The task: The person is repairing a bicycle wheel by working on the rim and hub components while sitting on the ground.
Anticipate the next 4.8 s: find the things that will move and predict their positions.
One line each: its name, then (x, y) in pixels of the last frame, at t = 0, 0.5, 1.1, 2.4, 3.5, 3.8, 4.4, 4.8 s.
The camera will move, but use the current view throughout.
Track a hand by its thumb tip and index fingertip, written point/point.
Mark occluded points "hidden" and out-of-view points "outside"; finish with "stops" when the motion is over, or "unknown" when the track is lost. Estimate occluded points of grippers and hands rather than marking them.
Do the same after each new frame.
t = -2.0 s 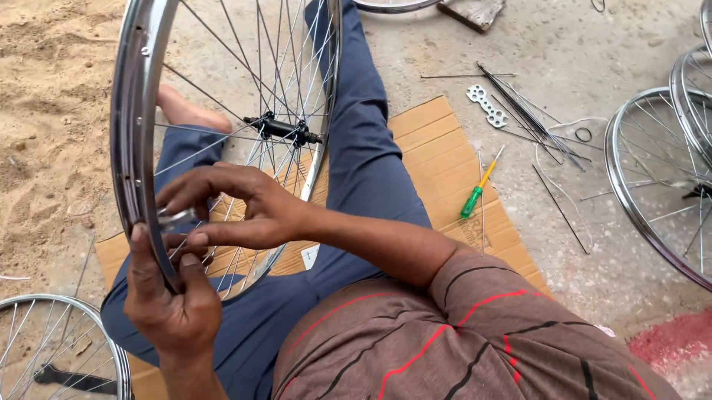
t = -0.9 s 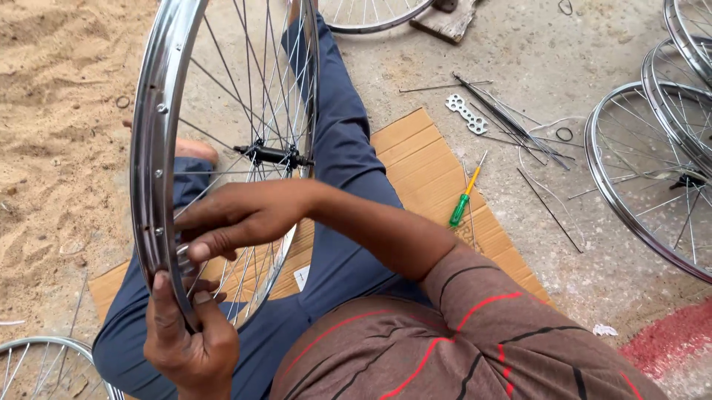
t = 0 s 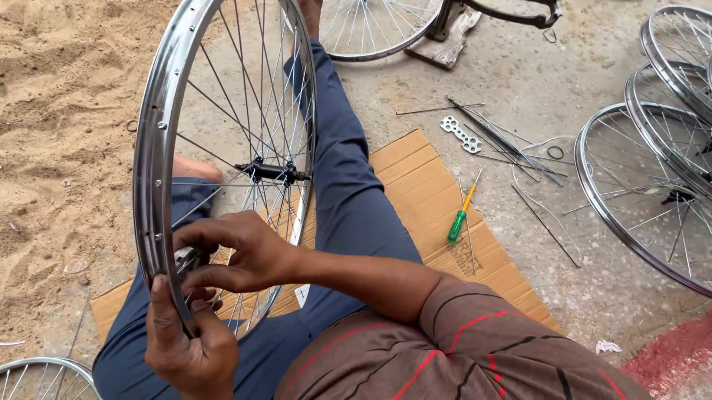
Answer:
chrome spoked bicycle wheel with black hub: (265, 171) (260, 182) (267, 178) (259, 173) (257, 179) stops
round metal spoke wrench: (189, 260) (187, 253) (182, 266) (182, 278) (185, 287) (175, 295) (170, 301) (183, 300)
left hand: (193, 303)/(156, 276) (218, 312)/(169, 298) (191, 303)/(156, 272) (183, 315)/(147, 289) (196, 326)/(159, 296) (188, 333)/(147, 307) (177, 335)/(136, 313) (182, 332)/(147, 315)
right hand: (190, 293)/(173, 258) (201, 270)/(193, 242) (185, 256)/(170, 258) (170, 302)/(152, 271) (189, 274)/(168, 275) (194, 304)/(164, 271) (166, 323)/(140, 289) (171, 327)/(148, 294)

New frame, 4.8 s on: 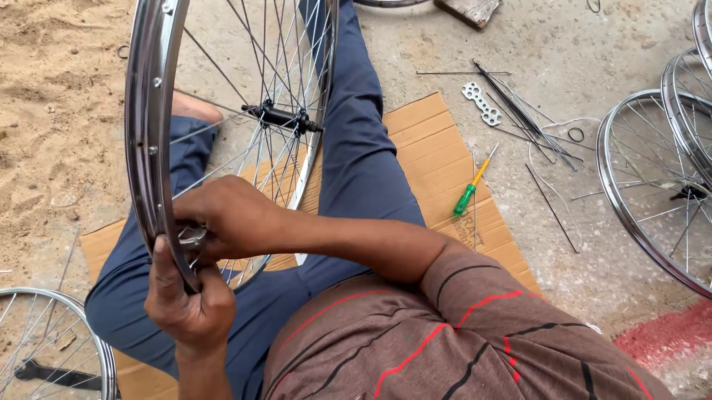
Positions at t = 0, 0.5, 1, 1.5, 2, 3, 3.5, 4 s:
chrome spoked bicycle wheel with black hub: (274, 116) (260, 128) (243, 135) (243, 134) (242, 132) (260, 112) (274, 119) (272, 119)
round metal spoke wrench: (191, 236) (142, 237) (114, 207) (130, 201) (139, 208) (196, 194) (191, 222) (188, 216)
left hand: (189, 266)/(153, 248) (158, 272)/(106, 245) (127, 252)/(68, 221) (137, 253)/(90, 218) (139, 251)/(90, 218) (172, 247)/(117, 228) (192, 247)/(149, 222) (192, 253)/(152, 223)
right hand: (179, 262)/(154, 225) (137, 262)/(112, 210) (123, 239)/(101, 185) (121, 207)/(131, 188) (105, 223)/(101, 192) (206, 209)/(197, 174) (184, 227)/(166, 195) (195, 238)/(176, 199)

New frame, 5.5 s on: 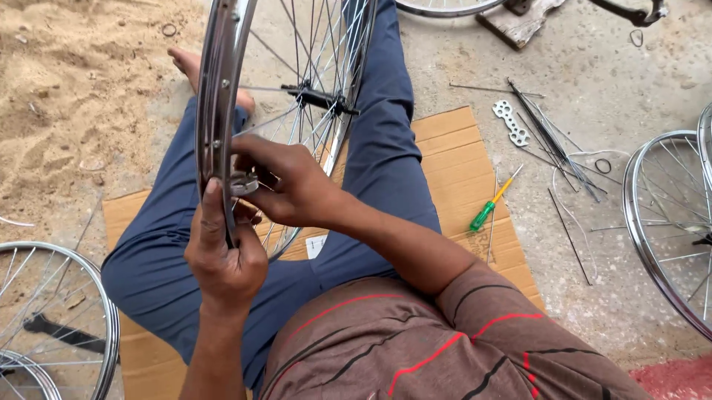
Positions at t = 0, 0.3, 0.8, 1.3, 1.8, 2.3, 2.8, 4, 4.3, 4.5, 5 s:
chrome spoked bicycle wheel with black hub: (311, 98) (307, 94) (305, 99) (285, 142) (290, 131) (257, 121) (268, 106) (330, 105) (345, 101) (344, 99) (307, 134)
round metal spoke wrench: (243, 184) (237, 180) (214, 170) (181, 166) (184, 168) (247, 150) (260, 163) (260, 186) (282, 179) (297, 189) (405, 89)
left hand: (234, 219)/(212, 183) (231, 219)/(205, 184) (212, 211)/(183, 175) (183, 213)/(142, 179) (189, 210)/(142, 171) (259, 206)/(178, 171) (253, 217)/(204, 185) (264, 230)/(239, 195) (284, 227)/(264, 194) (293, 233)/(274, 197) (214, 197)/(171, 167)
right hand: (231, 197)/(224, 165) (248, 202)/(229, 166) (217, 173)/(210, 136) (172, 190)/(182, 160) (176, 181)/(171, 153) (236, 158)/(240, 133) (228, 175)/(222, 146) (266, 226)/(241, 196) (288, 183)/(290, 159) (307, 214)/(282, 203) (399, 101)/(393, 54)

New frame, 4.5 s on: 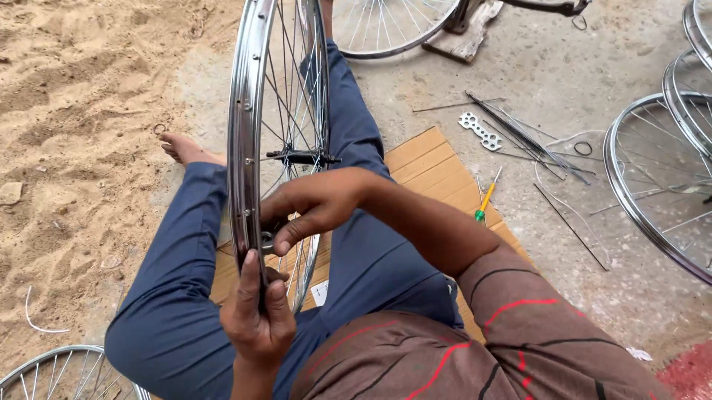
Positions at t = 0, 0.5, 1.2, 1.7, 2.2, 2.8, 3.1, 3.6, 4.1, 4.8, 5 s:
chrome spoked bicycle wheel with black hub: (294, 157) (272, 193) (228, 192) (201, 162) (238, 185) (242, 180) (244, 187) (233, 188) (219, 171) (215, 168) (205, 194)
round metal spoke wrench: (267, 241) (337, 139) hidden hidden hidden (340, 133) (337, 157) (331, 154) hidden hidden hidden
left hand: (272, 283)/(248, 253) (195, 267)/(151, 248) (138, 264)/(142, 269) (76, 274)/(85, 271) (152, 258)/(161, 265) (110, 258)/(123, 238) (158, 260)/(151, 255) (155, 263)/(148, 259) (132, 258)/(107, 254) (109, 254)/(70, 250) (183, 272)/(131, 274)
right hand: (279, 260)/(256, 257) (336, 149)/(324, 114) (317, 135)/(327, 146) (318, 91)/(317, 107) (327, 121)/(335, 141) (347, 111)/(337, 123) (337, 137)/(331, 152) (331, 130)/(329, 152) (319, 116)/(323, 141) (334, 129)/(344, 145) (326, 139)/(329, 157)

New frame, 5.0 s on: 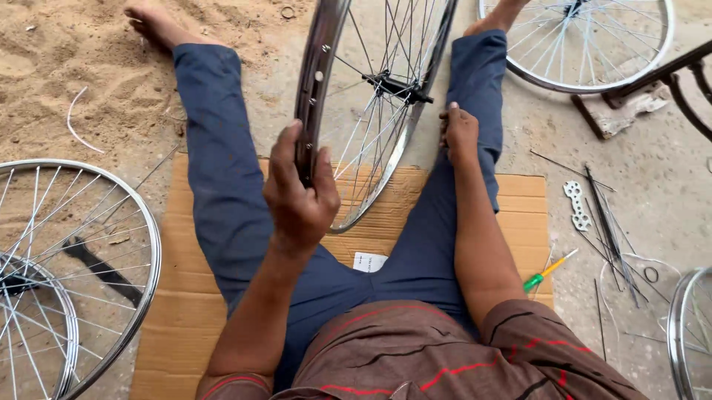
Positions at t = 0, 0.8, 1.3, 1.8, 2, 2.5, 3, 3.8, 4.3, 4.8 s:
chrome spoked bicycle wheel with black hub: (389, 87) (415, 145) (340, 207) (336, 221) (328, 218) (345, 204) (351, 202) (375, 186) (399, 161) (401, 161)
round metal spoke wrench: hidden (396, 174) (404, 225) (404, 225) (377, 221) (427, 229) (393, 266) (407, 259) (478, 268) (456, 248)
left hand: (317, 150)/(282, 124) (321, 187)/(316, 146) (270, 227)/(261, 198) (282, 221)/(283, 208) (283, 218)/(279, 201) (288, 214)/(275, 184) (281, 213)/(273, 175) (292, 221)/(287, 182) (296, 225)/(295, 182) (296, 224)/(293, 183)
right hand: (456, 101)/(445, 120) (386, 152)/(397, 142) (432, 161)/(428, 162) (381, 209)/(374, 203) (367, 213)/(365, 206) (383, 231)/(377, 220) (356, 266)/(347, 259) (365, 257)/(355, 215) (367, 227)/(365, 182) (354, 230)/(377, 186)

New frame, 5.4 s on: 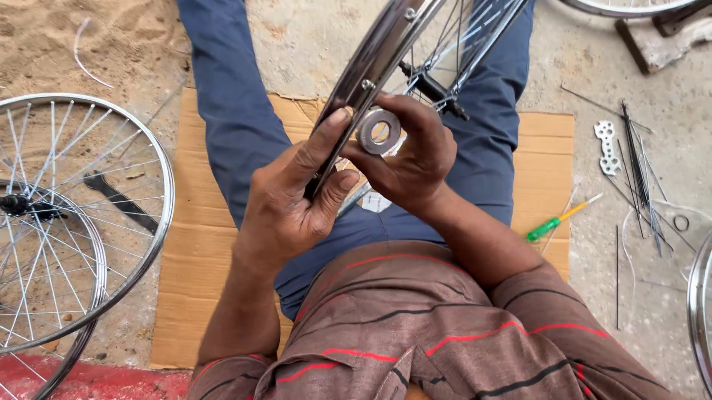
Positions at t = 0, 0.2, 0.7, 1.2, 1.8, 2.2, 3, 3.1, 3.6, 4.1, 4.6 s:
chrome spoked bicycle wheel with black hub: (423, 87) (436, 89) (447, 91) (461, 86) (503, 76) (495, 67) (488, 93) (520, 73) (520, 92) (511, 95) (511, 87)
round metal spoke wrench: (378, 132) (377, 131) (364, 135) (384, 139) (407, 143) hidden hidden hidden (466, 120) (421, 133) (443, 135)
left hand: (359, 180)/(332, 115) (363, 189)/(340, 129) (343, 178)/(325, 131) (335, 179)/(333, 136) (389, 177)/(386, 142) (417, 164)/(402, 114) (448, 192)/(436, 132) (440, 192)/(452, 149) (417, 187)/(428, 138) (415, 180)/(418, 131) (432, 175)/(440, 124)
right hand: (342, 155)/(389, 101) (339, 151)/(383, 100) (347, 164)/(373, 105) (355, 130)/(328, 121) (362, 137)/(360, 110) (405, 117)/(425, 91) (464, 146)/(472, 85) (474, 123)/(492, 66) (469, 145)/(455, 99) (390, 133)/(401, 95) (412, 117)/(436, 103)

